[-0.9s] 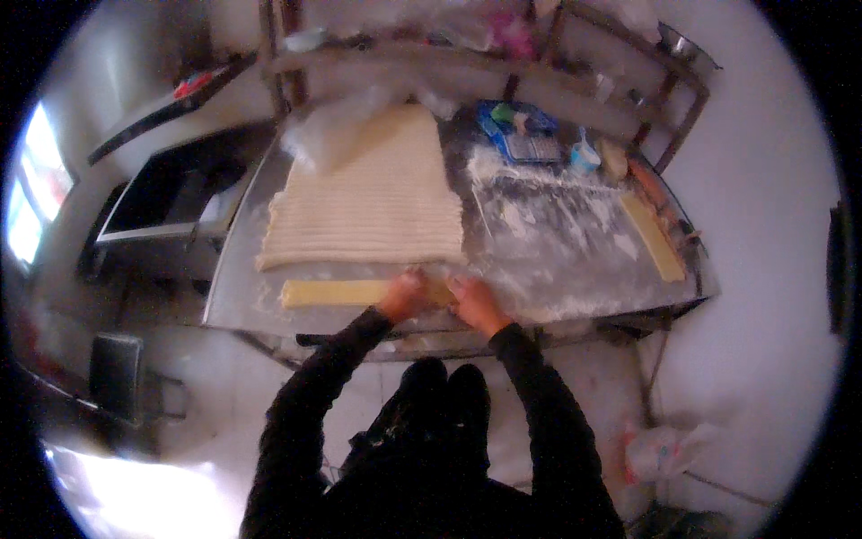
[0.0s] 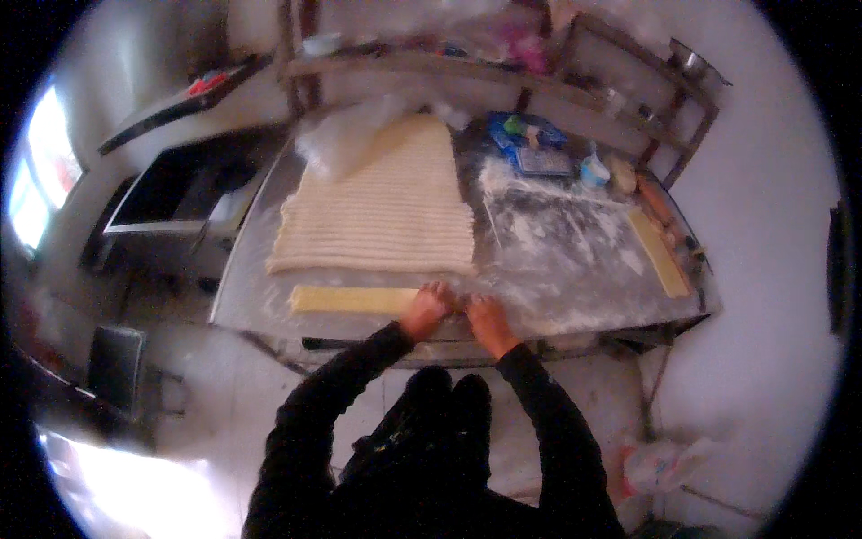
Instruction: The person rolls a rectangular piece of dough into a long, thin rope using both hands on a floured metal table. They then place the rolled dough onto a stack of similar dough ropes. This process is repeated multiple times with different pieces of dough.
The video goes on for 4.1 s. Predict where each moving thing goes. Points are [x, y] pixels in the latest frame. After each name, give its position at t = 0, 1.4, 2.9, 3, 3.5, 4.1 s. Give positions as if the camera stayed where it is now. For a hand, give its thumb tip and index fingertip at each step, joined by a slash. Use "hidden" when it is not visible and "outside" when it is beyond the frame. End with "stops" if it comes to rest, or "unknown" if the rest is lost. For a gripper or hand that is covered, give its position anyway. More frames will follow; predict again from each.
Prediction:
long pale dough strip: [396, 300] [383, 302] [357, 305] [358, 305] [360, 303] [365, 285]
left hand: [449, 313]/[450, 299] [387, 311]/[389, 299] [291, 313]/[291, 300] [293, 317]/[292, 306] [305, 301]/[301, 287] [302, 300]/[298, 289]
right hand: [469, 315]/[466, 307] [420, 319]/[414, 299] [326, 316]/[321, 297] [309, 319]/[305, 299] [429, 304]/[430, 287] [430, 298]/[431, 283]

